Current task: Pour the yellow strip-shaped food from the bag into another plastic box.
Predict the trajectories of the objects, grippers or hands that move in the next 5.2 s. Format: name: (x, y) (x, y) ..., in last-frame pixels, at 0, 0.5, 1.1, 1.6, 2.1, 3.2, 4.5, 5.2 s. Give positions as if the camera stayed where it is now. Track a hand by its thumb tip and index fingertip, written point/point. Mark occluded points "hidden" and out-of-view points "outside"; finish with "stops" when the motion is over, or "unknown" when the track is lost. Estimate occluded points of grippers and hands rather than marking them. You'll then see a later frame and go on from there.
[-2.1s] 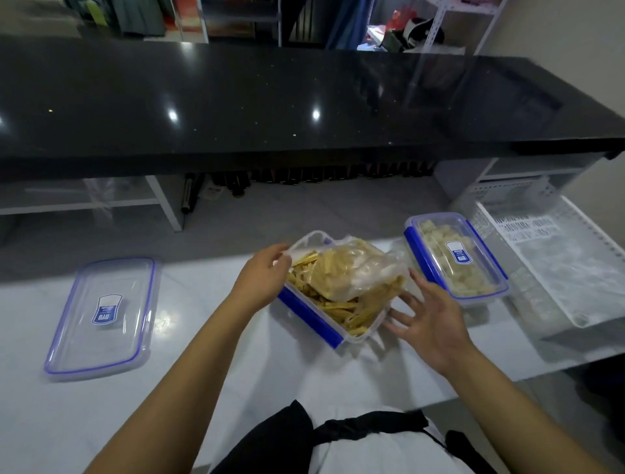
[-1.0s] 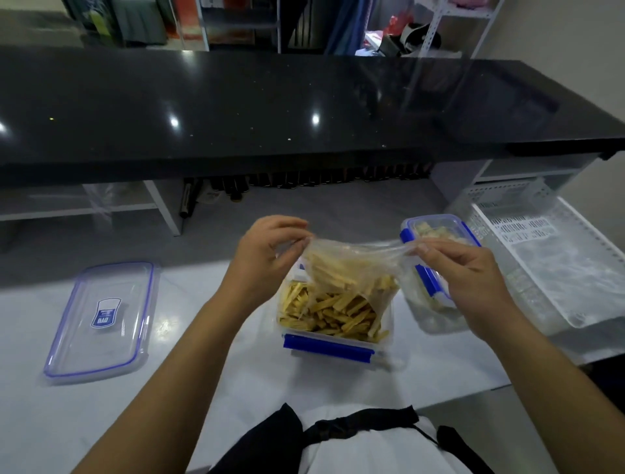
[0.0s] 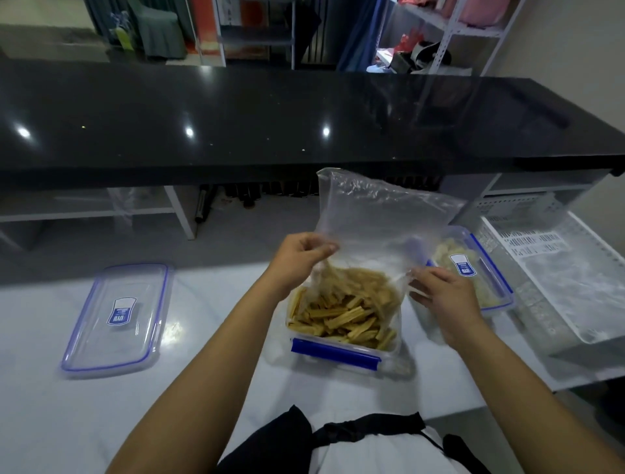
clear plastic bag: (376, 235) (368, 219) (359, 205) (371, 195) (395, 171) outside (579, 281) (545, 260)
left hand: (336, 246)/(339, 245) (326, 256)/(332, 252) (315, 246)/(329, 244) (313, 229)/(327, 224) (325, 214)/(341, 210) (557, 264)/(565, 236) (575, 269)/(555, 238) (349, 369)/(322, 365)
right hand: (411, 272)/(406, 272) (402, 273)/(395, 272) (406, 263)/(394, 262) (403, 263)/(396, 260) (416, 249)/(409, 247) outside (595, 267)/(582, 244) (405, 297)/(387, 273)

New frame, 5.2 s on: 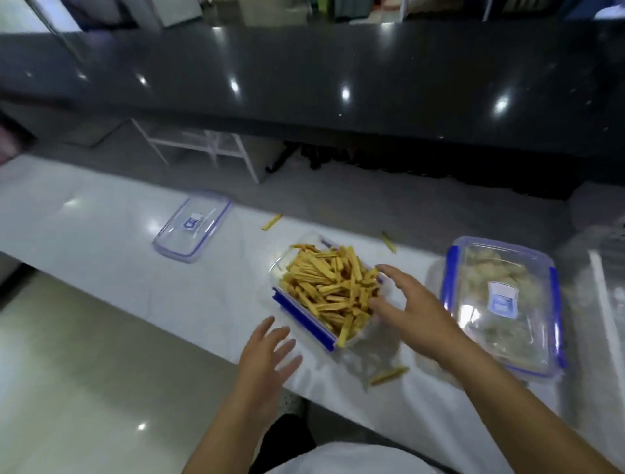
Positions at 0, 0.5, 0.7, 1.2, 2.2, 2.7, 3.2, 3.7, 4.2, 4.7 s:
clear plastic bag: outside (596, 300) stops
plastic box of yellow food strips: (327, 291) (295, 298) (291, 299) (285, 279) (288, 251) (289, 253) stops
yellow food strip: (271, 222) (271, 222) (271, 222) (271, 222) (271, 222) (271, 222) (271, 222) (271, 222) (270, 226) (260, 263)
yellow food strip: (389, 375) (389, 375) (389, 375) (389, 375) (389, 375) (389, 375) (389, 375) (389, 375) (386, 363) (340, 296)
left hand: (288, 328)/(278, 316) (245, 275)/(256, 263) (247, 286)/(259, 270) (242, 264)/(259, 246) (263, 243)/(274, 224) (258, 253)/(267, 236) (252, 256)/(266, 242) (258, 227)/(263, 214) (264, 228)/(265, 195) (249, 262)/(262, 249)
right hand: (367, 292)/(370, 263) (324, 266)/(318, 288) (320, 273)/(311, 289) (310, 268)/(300, 285) (289, 251)/(294, 247) (256, 285)/(305, 244) (269, 249)/(300, 222) (296, 262)/(329, 237) (371, 362)/(402, 348) (340, 304)/(339, 290)

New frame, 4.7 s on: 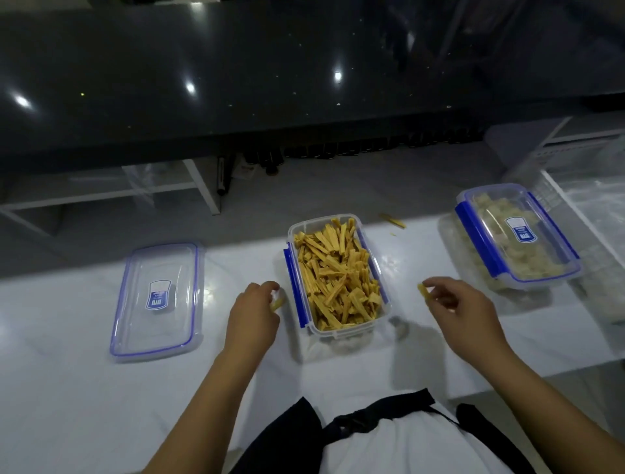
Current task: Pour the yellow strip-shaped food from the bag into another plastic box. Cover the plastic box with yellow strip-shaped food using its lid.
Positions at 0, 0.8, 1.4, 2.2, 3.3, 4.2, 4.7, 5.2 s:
plastic box of yellow food strips: (337, 277) (337, 277) (339, 275) (339, 296) (345, 312) (341, 294) (363, 297) (368, 300)
clear lid with blue rim: (158, 297) (158, 297) (158, 297) (162, 293) (367, 309) (421, 301) (368, 286) (375, 290)
left hand: (273, 308)/(279, 286) (317, 260)/(307, 226) (312, 295)/(301, 257) (207, 313)/(138, 285) (327, 335)/(321, 290) (302, 311)/(297, 286) (335, 321)/(333, 294) (335, 311)/(338, 288)
right hand: (425, 298)/(420, 286) (404, 266)/(404, 253) (396, 221)/(390, 219) (352, 307)/(360, 258) (391, 306)/(410, 234) (389, 358)/(425, 265) (335, 329)/(360, 258) (345, 334)/(372, 267)

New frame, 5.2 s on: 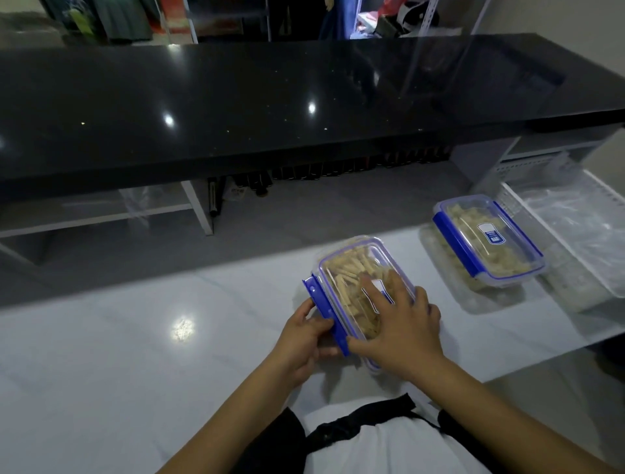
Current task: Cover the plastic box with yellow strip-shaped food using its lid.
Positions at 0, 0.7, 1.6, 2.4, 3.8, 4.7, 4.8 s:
plastic box of yellow food strips: (365, 305) (368, 301) (367, 310) (379, 311) (388, 313) stops
clear lid with blue rim: (371, 295) (372, 293) (377, 302) (393, 309) (403, 306) (414, 300) (413, 300)
left hand: (335, 319)/(335, 296) (337, 315)/(334, 292) (346, 313)/(322, 279) (342, 339)/(326, 308) (368, 325)/(333, 293) (374, 330)/(348, 324) (376, 334)/(355, 327)
right hand: (347, 338)/(367, 274) (340, 322)/(366, 267) (365, 342)/(368, 291) (356, 366)/(371, 293) (414, 307)/(412, 287) (428, 319)/(421, 300) (426, 314)/(417, 301)

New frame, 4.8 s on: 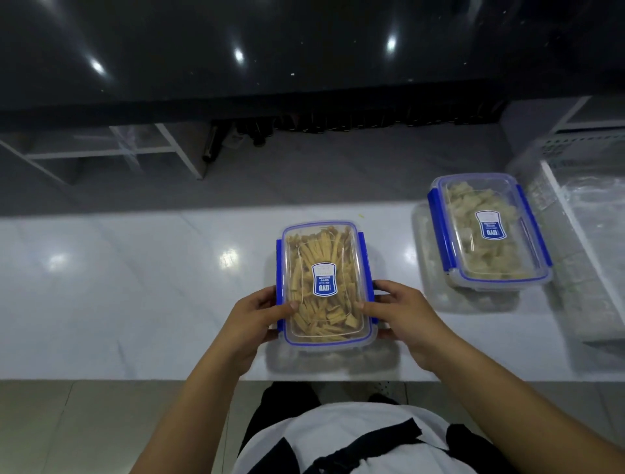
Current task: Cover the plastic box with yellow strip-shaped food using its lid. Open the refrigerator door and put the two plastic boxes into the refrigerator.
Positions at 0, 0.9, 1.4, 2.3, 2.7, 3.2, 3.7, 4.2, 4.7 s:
plastic box of yellow food strips: (325, 286) outside outside hidden hidden hidden hidden hidden hidden
clear lid with blue rim: (325, 280) outside outside hidden hidden hidden hidden hidden hidden
left hand: (295, 303)/(292, 292) outside/(436, 432) outside unknown
right hand: (356, 297)/(360, 282) outside unknown

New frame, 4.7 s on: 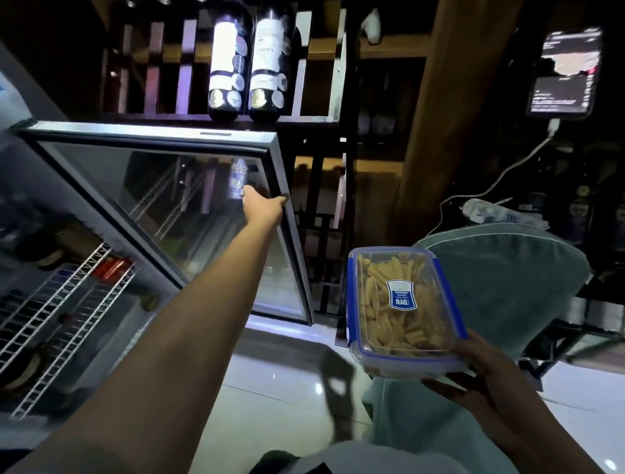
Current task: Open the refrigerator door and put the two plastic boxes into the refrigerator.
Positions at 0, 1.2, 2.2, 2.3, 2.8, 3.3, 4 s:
plastic box of yellow food strips: (402, 309) (7, 351) (10, 281) (1, 278) (2, 277) (4, 277) hidden
clear lid with blue rim: (401, 295) outside (0, 277) outside outside outside hidden
glass refrigerator door: (186, 215) (151, 200) (151, 200) (151, 200) (151, 200) (151, 200) hidden
left hand: (285, 195)/(264, 194) (20, 394)/outside (28, 302)/(1, 302) (34, 303)/outside (45, 315)/(14, 300) (50, 313)/(2, 307) unknown
right hand: (451, 347)/(433, 324) (75, 335)/(79, 314) (62, 284)/(43, 274) (63, 288)/(38, 277) (61, 290)/(42, 278) (53, 296)/(33, 281) outside

